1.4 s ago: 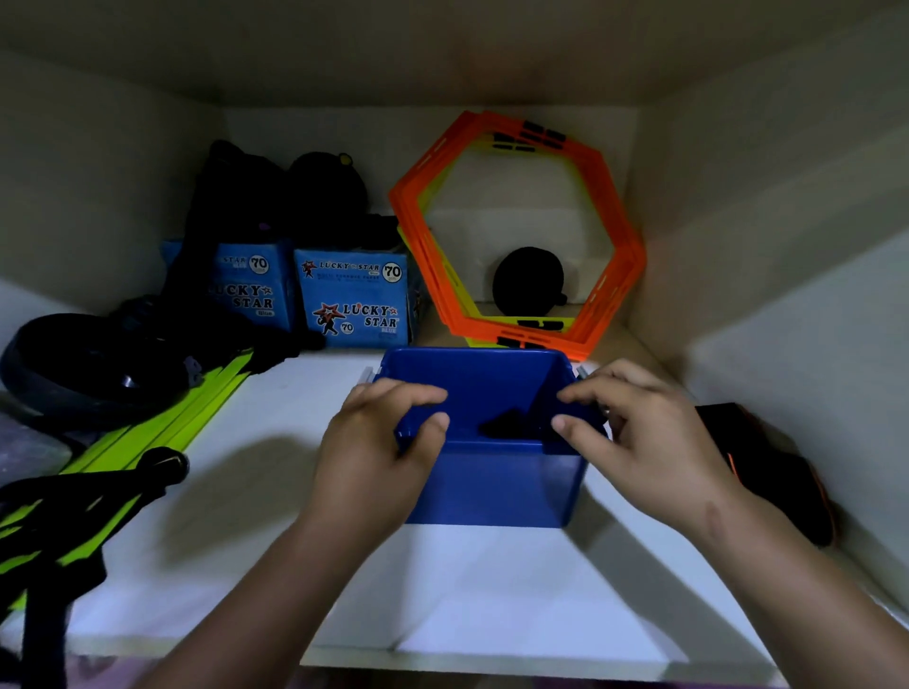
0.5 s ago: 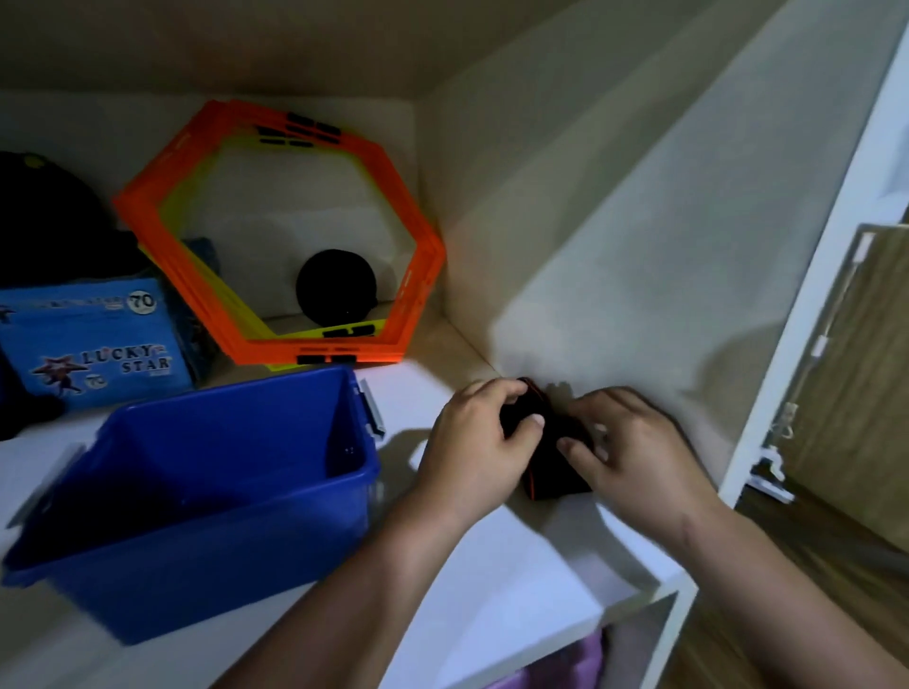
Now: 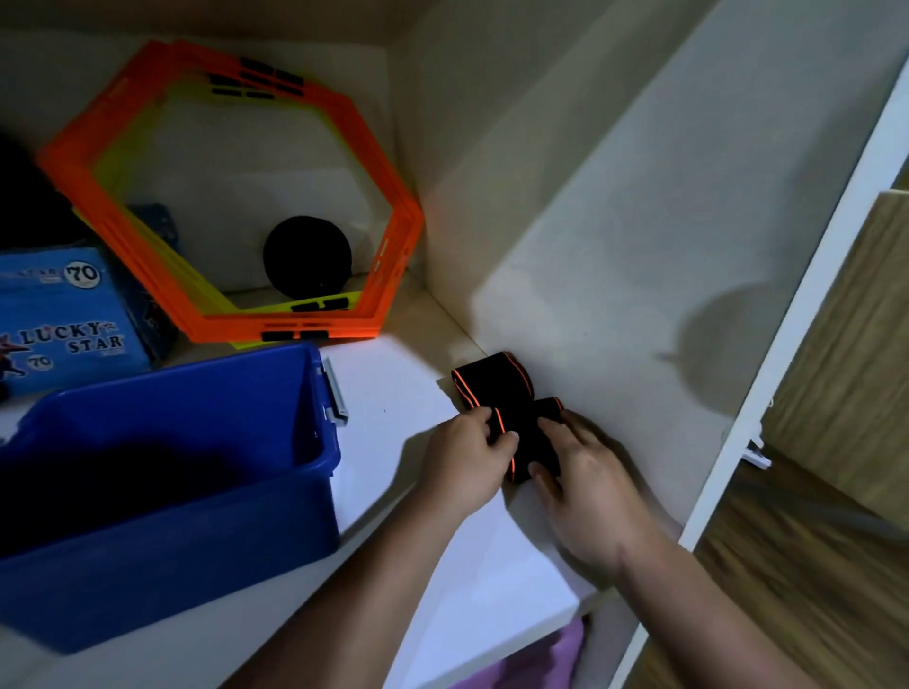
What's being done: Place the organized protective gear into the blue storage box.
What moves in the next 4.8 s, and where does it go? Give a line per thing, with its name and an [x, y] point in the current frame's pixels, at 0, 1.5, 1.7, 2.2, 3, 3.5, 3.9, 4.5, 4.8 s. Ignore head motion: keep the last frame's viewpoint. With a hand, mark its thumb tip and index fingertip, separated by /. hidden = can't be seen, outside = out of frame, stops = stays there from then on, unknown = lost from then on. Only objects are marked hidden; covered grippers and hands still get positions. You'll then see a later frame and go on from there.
blue plastic storage box: [163, 497] [163, 497] [163, 497] [141, 521] [127, 511] [133, 504] [150, 490] [173, 496] [170, 482]
black wrap with orange trim: [531, 438] [73, 367] [17, 386] [3, 424] [73, 586] [41, 610] [33, 549] stops
left hand: [513, 431]/[502, 439] outside/[4, 327] outside outside outside outside outside outside [9, 405]/[11, 392]
right hand: [536, 463]/[542, 415] [176, 364]/[138, 316] [132, 380]/[85, 332] [114, 413]/[80, 354] [168, 549]/[149, 521] [127, 543]/[148, 483] [270, 502]/[297, 467] [288, 484]/[298, 444] [297, 402]/[306, 369]

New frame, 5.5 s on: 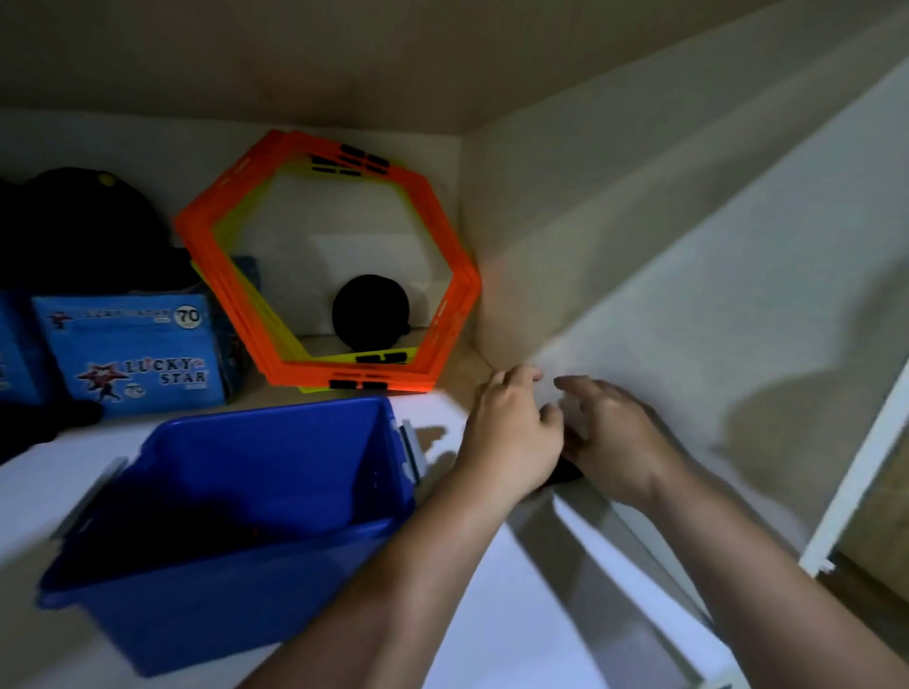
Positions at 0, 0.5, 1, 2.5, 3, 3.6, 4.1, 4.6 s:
blue plastic storage box: [241, 533] [241, 533] [241, 533] [268, 544] [241, 537] [231, 543] [248, 529] [272, 530]
black wrap with orange trim: [564, 469] [549, 444] [553, 420] [232, 444] [243, 584] [242, 608] [157, 663] [157, 663]
left hand: [547, 410]/[540, 376] [538, 442]/[522, 434] [540, 419]/[533, 407] [120, 500]/[69, 441] [50, 570]/outside [54, 576]/[3, 494] [48, 537]/[29, 466] [104, 467]/[108, 441]
right hand: [556, 437]/[557, 384] [561, 472]/[550, 443] [558, 438]/[571, 398] [315, 426]/[295, 407] [319, 524]/[333, 476] [336, 546]/[336, 547] [407, 426]/[436, 381] [390, 468]/[412, 448]

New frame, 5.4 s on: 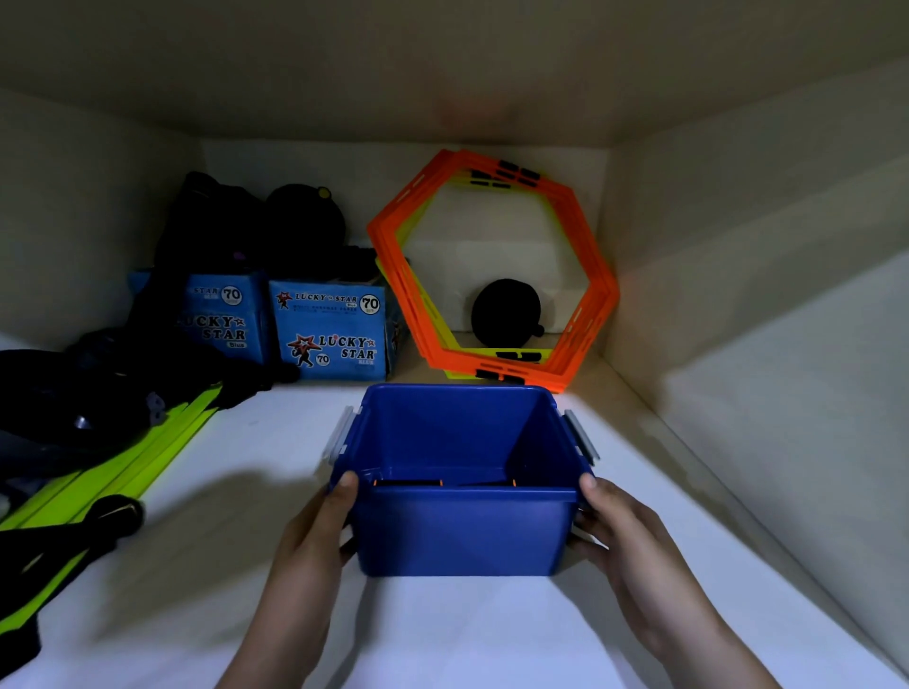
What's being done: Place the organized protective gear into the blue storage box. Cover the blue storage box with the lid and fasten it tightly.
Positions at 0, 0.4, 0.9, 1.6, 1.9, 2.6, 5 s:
blue plastic storage box: [462, 480] [470, 511] [470, 512] [471, 568] stops
left hand: [348, 475]/[364, 470] [337, 505]/[356, 493] [338, 510]/[358, 498] [368, 349]/[365, 314] [447, 90]/[467, 95] outside unknown
right hand: [586, 482]/[551, 485] [606, 524]/[568, 517] [609, 529]/[568, 518] [605, 375]/[611, 329] [618, 126]/[611, 71] outside unknown

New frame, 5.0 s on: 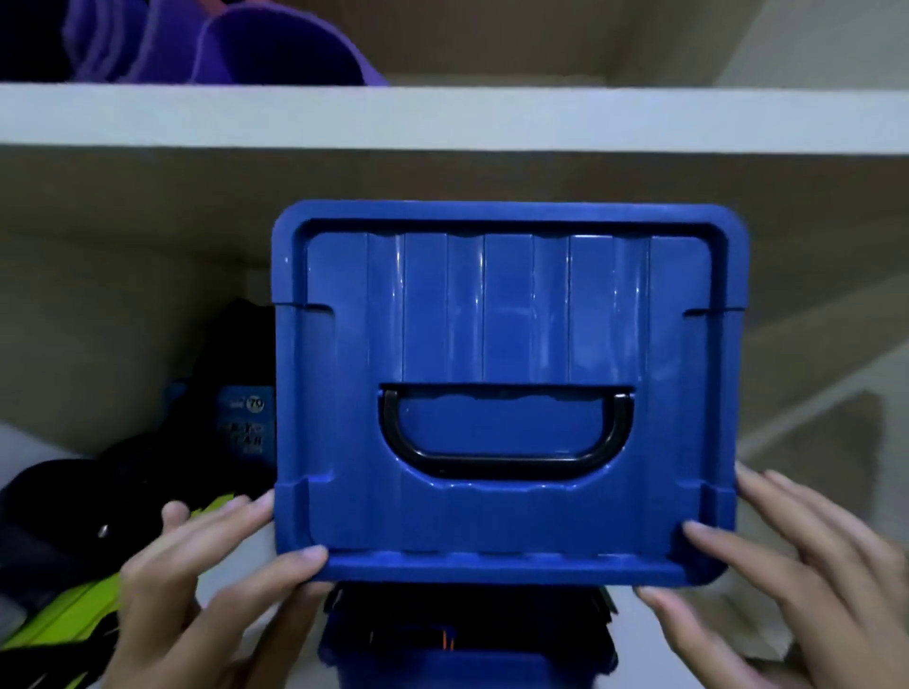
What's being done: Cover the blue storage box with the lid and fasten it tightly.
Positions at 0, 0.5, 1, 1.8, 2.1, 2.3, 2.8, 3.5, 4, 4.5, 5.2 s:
blue plastic storage box: [469, 639] [469, 639] [469, 639] [469, 639] [469, 639] [469, 639] [469, 639] [469, 639] [469, 639] [469, 639] outside
blue lid with black handle: hidden [475, 526] [467, 589] [467, 587] [479, 588] [486, 582] [490, 591] [482, 593] [451, 585] [455, 584] [467, 588]

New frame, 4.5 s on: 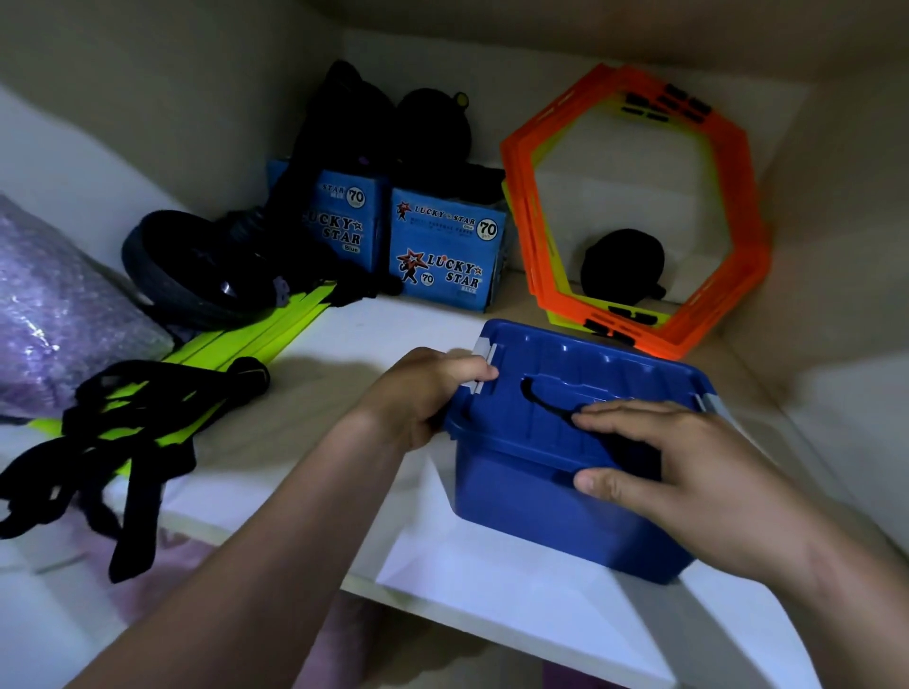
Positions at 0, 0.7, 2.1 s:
blue plastic storage box: [561, 511] [577, 505] [414, 345]
blue lid with black handle: [582, 402] [597, 409] [426, 289]
left hand: [491, 379]/[496, 384] [524, 460]/[488, 358] [358, 305]/[348, 260]
right hand: [580, 479]/[570, 409] [724, 510]/[748, 409] [466, 320]/[515, 292]

